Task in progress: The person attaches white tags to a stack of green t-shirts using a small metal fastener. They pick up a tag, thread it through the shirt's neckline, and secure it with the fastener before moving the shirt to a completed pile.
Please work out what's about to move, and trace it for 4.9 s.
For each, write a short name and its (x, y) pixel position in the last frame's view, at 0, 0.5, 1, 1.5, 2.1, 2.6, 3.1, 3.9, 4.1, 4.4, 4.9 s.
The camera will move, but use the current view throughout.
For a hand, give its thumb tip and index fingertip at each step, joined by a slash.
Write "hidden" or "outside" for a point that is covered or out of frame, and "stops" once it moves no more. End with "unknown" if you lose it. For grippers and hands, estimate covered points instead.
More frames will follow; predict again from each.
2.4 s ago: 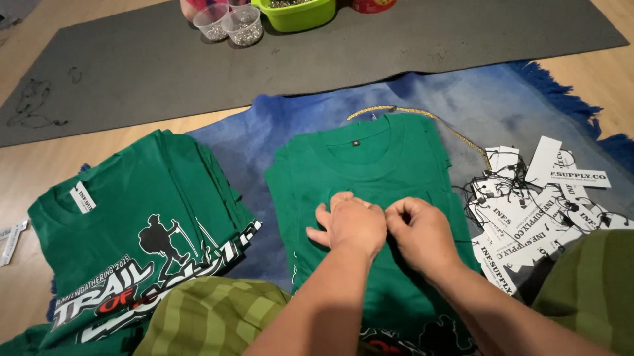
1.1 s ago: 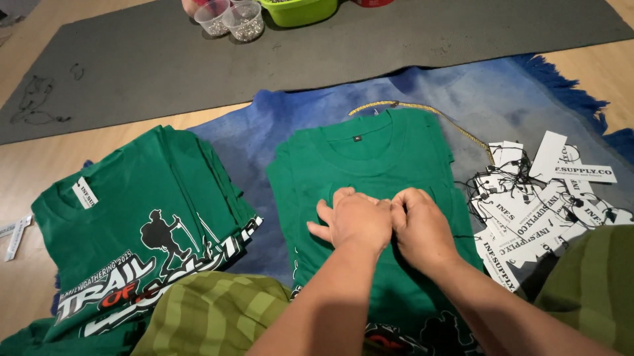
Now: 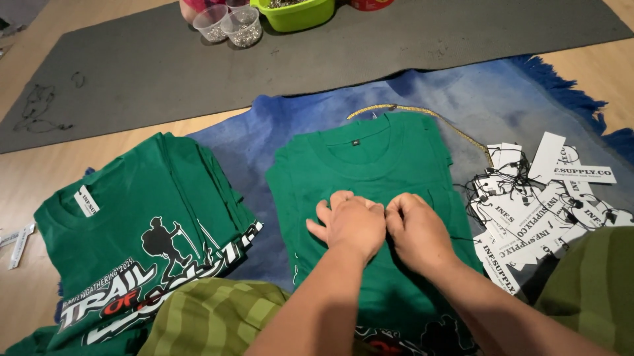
white hang tag with black string: hidden hidden hidden hidden hidden (423, 215) (410, 222) (393, 249) (399, 239) (390, 240) (413, 242)
left hand: (376, 208)/(370, 208) (374, 210)/(380, 210) (375, 208)/(376, 210) (373, 205)/(368, 210) (305, 219)/(302, 223) (281, 224)/(290, 230) (267, 227)/(279, 230) (281, 221)/(293, 215) (321, 216)/(330, 215) (354, 248)/(362, 253) (334, 234)/(339, 239)
right hand: (390, 214)/(392, 222) (389, 214)/(391, 221) (388, 212)/(391, 218) (389, 213)/(393, 220) (405, 217)/(395, 208) (438, 231)/(427, 203) (420, 235)/(419, 211) (396, 240)/(399, 248) (403, 234)/(404, 247) (400, 232)/(400, 247) (413, 236)/(424, 248)

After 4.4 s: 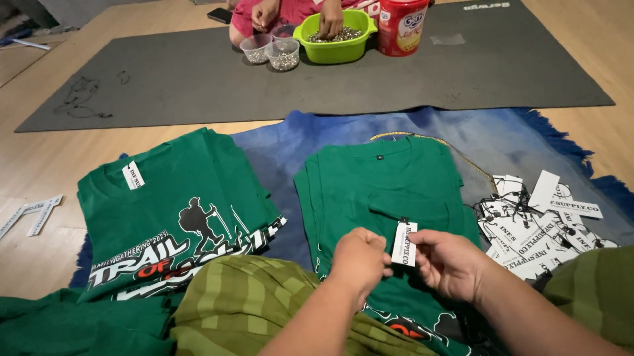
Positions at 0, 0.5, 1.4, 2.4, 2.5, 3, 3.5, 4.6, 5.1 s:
green printed t-shirt: (394, 282) (394, 282) (394, 282) (394, 282) (394, 282) (394, 282) (394, 282) (404, 280) (397, 268)
white hang tag with black string: (405, 243) (426, 245) (412, 243) (419, 221) (418, 225) (418, 238) (420, 236) (419, 239) (408, 217)
left hand: (378, 241)/(385, 247) (363, 227)/(366, 233) (384, 243)/(390, 244) (400, 257)/(396, 250) (397, 250)/(396, 247) (385, 238)/(385, 227) (355, 204)/(361, 187) (339, 234)/(336, 233) (332, 224)/(313, 215)
right hand: (414, 237)/(414, 250) (427, 241)/(437, 251) (416, 240)/(415, 245) (418, 229)/(416, 226) (416, 237)/(413, 233) (431, 244)/(435, 249) (450, 227)/(430, 198) (455, 227)/(451, 218) (455, 218)/(452, 203)

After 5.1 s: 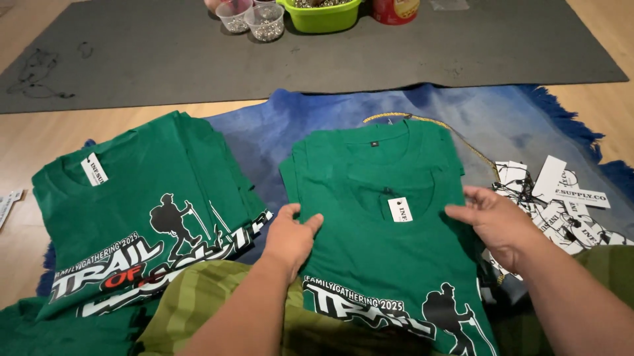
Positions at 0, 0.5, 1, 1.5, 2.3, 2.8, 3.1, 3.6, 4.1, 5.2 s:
green printed t-shirt: (388, 269) (386, 276) (286, 226) (113, 202) (122, 212) (123, 222) stops
white hang tag with black string: (400, 211) (391, 216) (280, 158) (107, 147) (101, 159) (104, 170) stops
green printed t-shirt: (378, 161) (378, 161) (378, 161) (378, 161) (378, 161) (378, 161) (378, 161) (378, 161) (378, 161) (379, 218)
left hand: (317, 221)/(298, 209) (325, 247)/(305, 230) (234, 202)/(226, 198) (47, 202)/(26, 193) (59, 262)/(40, 230) (142, 240)/(127, 208) (299, 244)/(289, 216) (368, 313)/(371, 244) (363, 293)/(357, 287) (361, 276)/(366, 269)
right hand: (451, 213)/(448, 195) (442, 261)/(437, 260) (329, 196)/(325, 172) (135, 175)/(141, 153) (190, 233)/(214, 220) (217, 215)/(227, 194) (338, 222)/(348, 179) (375, 258)/(381, 215) (386, 284)/(385, 223) (412, 270)/(413, 266)

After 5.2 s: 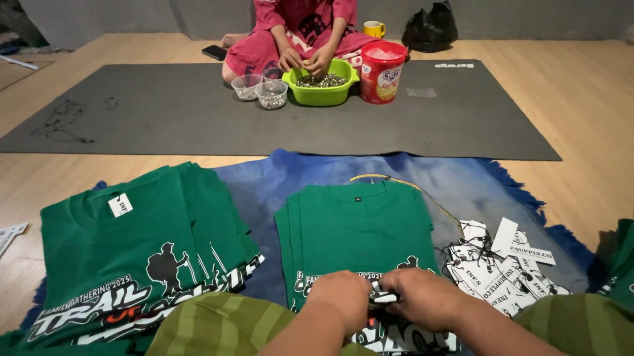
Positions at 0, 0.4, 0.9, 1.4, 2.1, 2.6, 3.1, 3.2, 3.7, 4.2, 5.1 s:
green printed t-shirt: (365, 262) (366, 266) (363, 265) (372, 282) (373, 310) stops
white hang tag with black string: hidden hidden hidden hidden hidden (479, 317) (470, 293) (461, 292) hidden hidden (369, 330)
left hand: (349, 315)/(353, 309) (344, 322)/(356, 302) (345, 319)/(353, 311) (385, 350)/(362, 337) (389, 323)/(385, 255) (391, 323)/(383, 255) (387, 326)/(382, 255) (391, 329)/(381, 256) (376, 303)/(371, 286) (365, 291)/(368, 282) (348, 296)/(351, 290)
right hand: (394, 310)/(394, 305) (393, 313)/(390, 305) (416, 309)/(366, 297) (396, 331)/(386, 336) (483, 291)/(475, 262) (480, 279)/(483, 268) (472, 254)/(475, 245) (454, 247)/(452, 246) (380, 293)/(373, 283) (377, 291)/(367, 278) (376, 246)/(373, 251)

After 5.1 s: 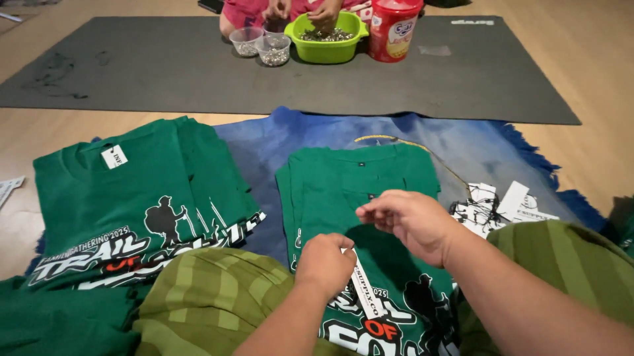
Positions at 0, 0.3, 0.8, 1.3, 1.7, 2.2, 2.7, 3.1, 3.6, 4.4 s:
green printed t-shirt: (371, 272) (371, 272) (371, 272) (371, 272) (371, 272) (371, 272) (371, 272) (373, 276) (369, 286) (370, 290)
white hang tag with black string: (365, 287) (368, 292) (369, 284) (371, 284) (384, 270) (385, 280) (384, 275) stops
left hand: (345, 255)/(349, 250) (353, 262)/(358, 257) (350, 256)/(353, 252) (351, 255)/(356, 248) (372, 234)/(365, 225) (374, 243)/(384, 243) (365, 234)/(371, 243) (368, 203)/(370, 200) (368, 192)/(370, 194) (367, 192)/(370, 197)
right hand: (375, 205)/(372, 210) (380, 202)/(378, 210) (393, 193)/(383, 192) (436, 188)/(438, 199) (399, 194)/(407, 215) (385, 234)/(396, 248) (385, 239)/(382, 239) (398, 201)/(395, 202) (389, 197)/(385, 194) (384, 195)/(383, 195)

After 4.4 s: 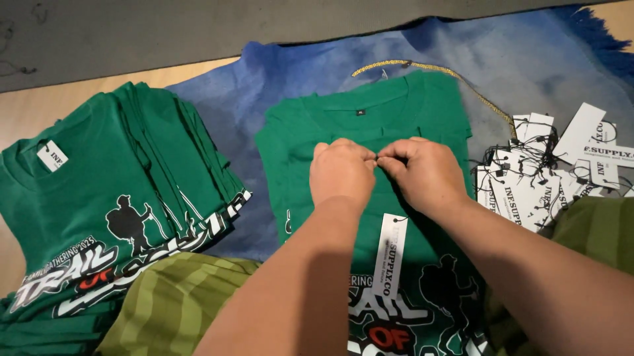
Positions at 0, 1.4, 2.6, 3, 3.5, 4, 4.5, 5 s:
right hand: (387, 163)/(385, 162) (395, 171)/(396, 176) (390, 165)/(391, 167) (392, 166)/(393, 169) (394, 165)/(393, 167) (393, 167)/(391, 168) (390, 166)/(387, 167) (386, 164)/(384, 165)

